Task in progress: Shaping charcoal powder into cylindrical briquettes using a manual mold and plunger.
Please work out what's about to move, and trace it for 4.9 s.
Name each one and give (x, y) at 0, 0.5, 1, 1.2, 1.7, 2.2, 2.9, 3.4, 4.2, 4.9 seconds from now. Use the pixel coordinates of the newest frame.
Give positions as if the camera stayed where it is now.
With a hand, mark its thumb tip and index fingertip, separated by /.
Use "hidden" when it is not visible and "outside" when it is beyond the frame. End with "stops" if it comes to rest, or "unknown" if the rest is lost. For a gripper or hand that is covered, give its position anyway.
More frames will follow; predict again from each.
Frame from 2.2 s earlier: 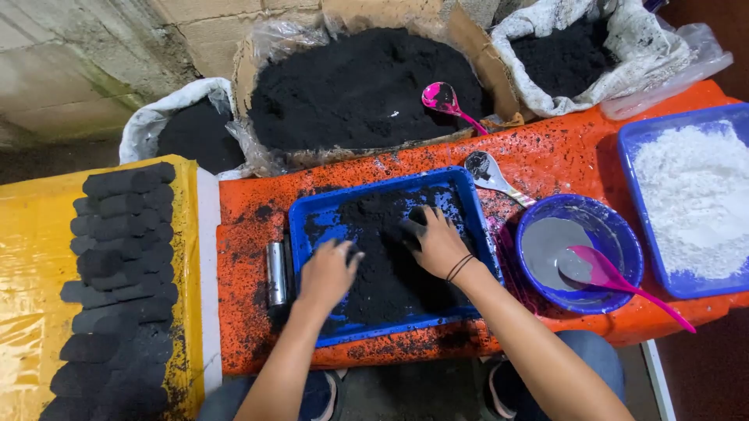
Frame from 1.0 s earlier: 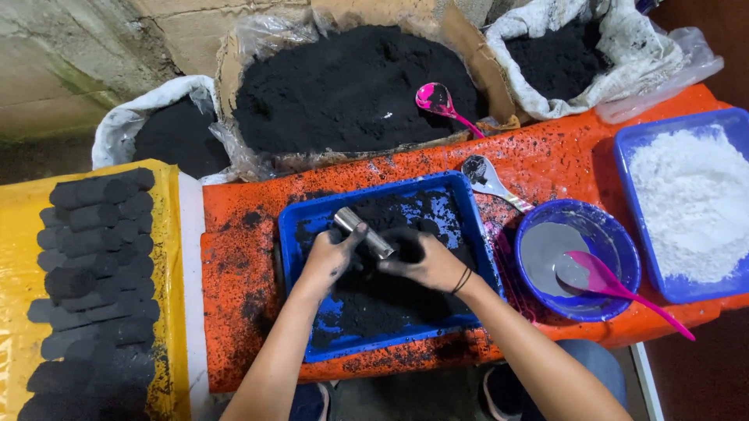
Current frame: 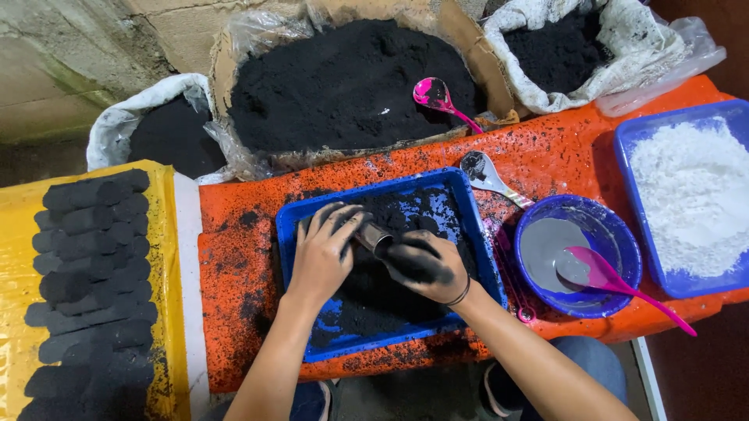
silver metal tube mold: (371, 236) (360, 240) (351, 237) (350, 231) (349, 228) (365, 231) (385, 255) (391, 232) (388, 222) (379, 213)
left hand: (347, 239)/(363, 218) (336, 247)/(357, 225) (327, 251)/(343, 221) (324, 245)/(339, 217) (328, 245)/(338, 215) (345, 252)/(352, 219) (373, 249)/(384, 225) (372, 262)/(375, 226) (373, 252)/(367, 220) (376, 246)/(360, 214)
right hand: (387, 268)/(391, 245) (388, 257)/(384, 247) (393, 250)/(390, 246) (430, 242)/(435, 243) (410, 249)/(412, 240) (399, 245)/(400, 221) (381, 270)/(398, 237) (390, 245)/(404, 223) (397, 232)/(404, 223) (465, 194)/(465, 193)

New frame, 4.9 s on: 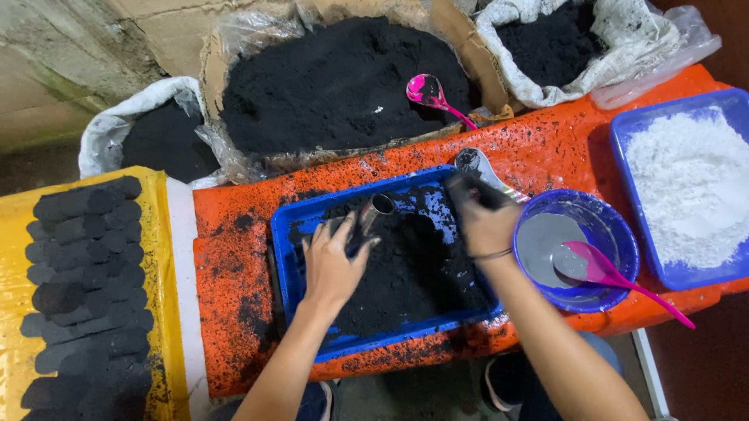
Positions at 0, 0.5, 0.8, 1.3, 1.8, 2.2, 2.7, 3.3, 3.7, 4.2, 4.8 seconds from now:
silver metal tube mold: (373, 214) (367, 218) (360, 216) (375, 259) (374, 237) (307, 218) (318, 226) (341, 250) (360, 265) (367, 274) (366, 273)
left hand: (371, 247)/(354, 215) (378, 239)/(358, 210) (379, 239)/(361, 217) (371, 235)/(378, 248) (363, 266)/(359, 231) (323, 233)/(301, 207) (333, 241)/(316, 218) (350, 272)/(337, 253) (371, 290)/(358, 255) (391, 275)/(382, 263) (390, 274)/(384, 260)
right hand: (459, 193)/(458, 191) (495, 184)/(509, 161) (480, 187)/(477, 170) (372, 269)/(370, 241) (364, 256)/(375, 222) (344, 325)/(336, 264) (368, 291)/(362, 277) (364, 302)/(354, 263) (387, 269)/(383, 242) (401, 249)/(394, 235) (372, 217)/(374, 244)

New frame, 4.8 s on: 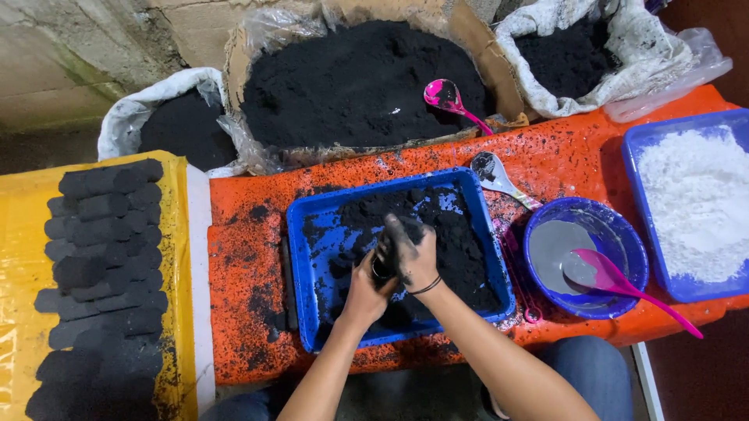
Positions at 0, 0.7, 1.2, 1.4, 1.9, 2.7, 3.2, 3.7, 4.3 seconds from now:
left hand: (405, 270)/(400, 256) (404, 271)/(399, 259) (408, 266)/(402, 267) (406, 264)/(399, 262) (400, 271)/(392, 254) (404, 270)/(394, 263) (402, 269)/(392, 261) (400, 273)/(383, 248) (408, 274)/(393, 256)
right hand: (392, 212)/(393, 239) (399, 241)/(391, 238) (426, 277)/(413, 247) (421, 264)/(414, 249) (405, 207)/(400, 243) (403, 317)/(409, 242) (407, 260)/(407, 251) (395, 274)/(389, 252) (398, 257)/(394, 233)

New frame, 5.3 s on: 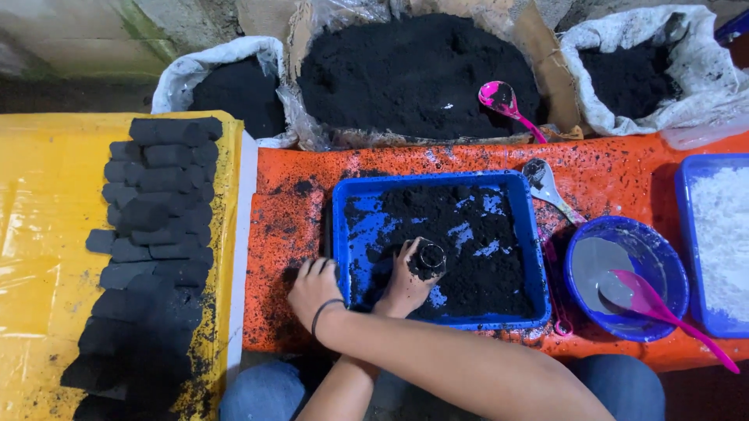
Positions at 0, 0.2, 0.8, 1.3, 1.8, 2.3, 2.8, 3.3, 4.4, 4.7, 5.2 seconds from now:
silver metal tube mold: (429, 258) (426, 258) (435, 253) (427, 260) (418, 262) (416, 263) (413, 265) (413, 265) (415, 256) (415, 258) (424, 257)
black plunger rod: (328, 234) (328, 234) (305, 228) (350, 173) (465, 233) (459, 237) (460, 244) (450, 242) (470, 236) (479, 235) (483, 228)
left hand: (443, 270)/(423, 242) (443, 269)/(422, 240) (443, 270)/(423, 242) (444, 271)/(423, 242) (433, 272)/(426, 253) (442, 269)/(430, 243) (442, 267)/(430, 237) (439, 264)/(430, 246) (448, 249)/(439, 249) (449, 246)/(441, 253) (445, 246)/(442, 260)
right hand: (298, 287)/(309, 277) (295, 284)/(315, 271) (277, 280)/(296, 242) (352, 155)/(360, 146) (461, 204)/(458, 230) (428, 234)/(428, 241) (422, 251)/(427, 259) (418, 240)/(419, 241) (425, 238)/(423, 238) (440, 226)/(442, 223) (452, 209)/(448, 235)

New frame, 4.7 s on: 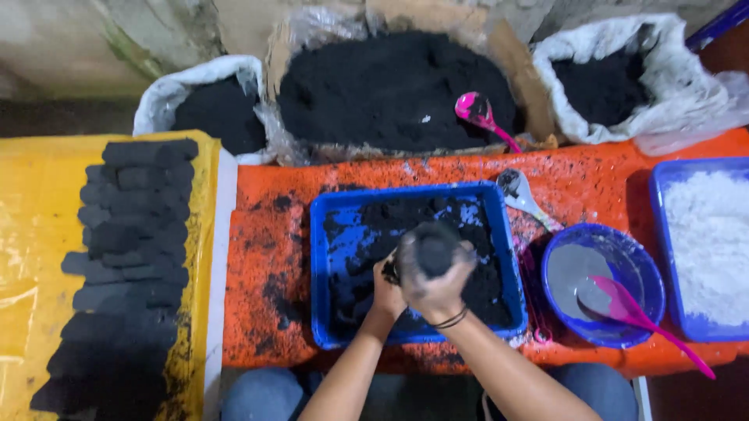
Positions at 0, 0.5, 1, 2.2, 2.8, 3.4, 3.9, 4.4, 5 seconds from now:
black plunger rod: (429, 253) (429, 247) (429, 252) (412, 259) (411, 261) (419, 261) (407, 263) (411, 263) (415, 263)
left hand: (426, 258)/(419, 264) (422, 258)/(418, 273) (415, 265)/(407, 281) (415, 257)/(414, 276) (412, 255)/(412, 268) (421, 258)/(418, 265) (423, 262)/(421, 265) (422, 256)/(418, 255) (423, 261)/(418, 256)
right hand: (405, 241)/(408, 238) (411, 225)/(411, 250) (403, 248)/(404, 258) (388, 253)/(390, 262) (382, 274)/(386, 276) (388, 266)/(392, 272) (382, 253)/(385, 260) (381, 270)/(388, 272) (391, 250)/(393, 256)

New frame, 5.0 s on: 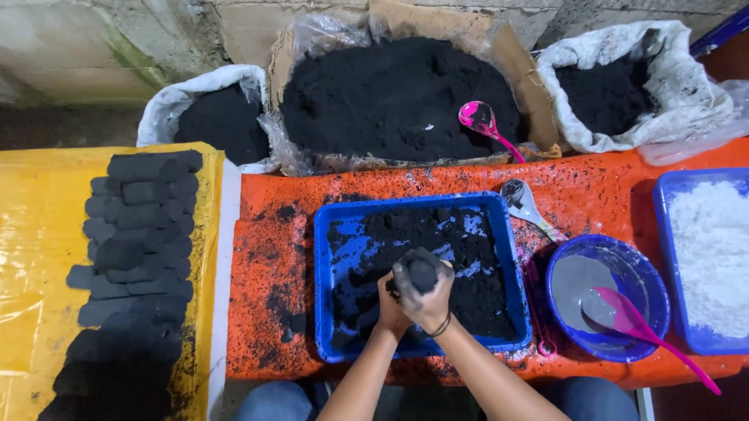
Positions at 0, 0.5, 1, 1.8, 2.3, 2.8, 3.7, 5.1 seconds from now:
silver metal tube mold: hidden hidden (405, 283) (396, 273) (393, 276) (397, 280) (416, 294) (381, 277)
black plunger rod: (419, 276) (420, 275) (471, 293) (432, 332) (426, 333) (425, 347) (442, 343) (443, 343)
left hand: (427, 272)/(421, 267) (430, 266)/(423, 259) (415, 303)/(379, 263) (404, 240)/(400, 251) (402, 248)/(398, 250) (404, 251)/(399, 264) (425, 264)/(419, 277) (350, 239)/(378, 250)
right hand: (395, 263)/(397, 269) (388, 283)/(393, 282) (467, 299)/(463, 291) (420, 335)/(430, 343) (414, 333)/(419, 349) (427, 331)/(416, 347) (416, 341)/(417, 321) (443, 382)/(457, 377)

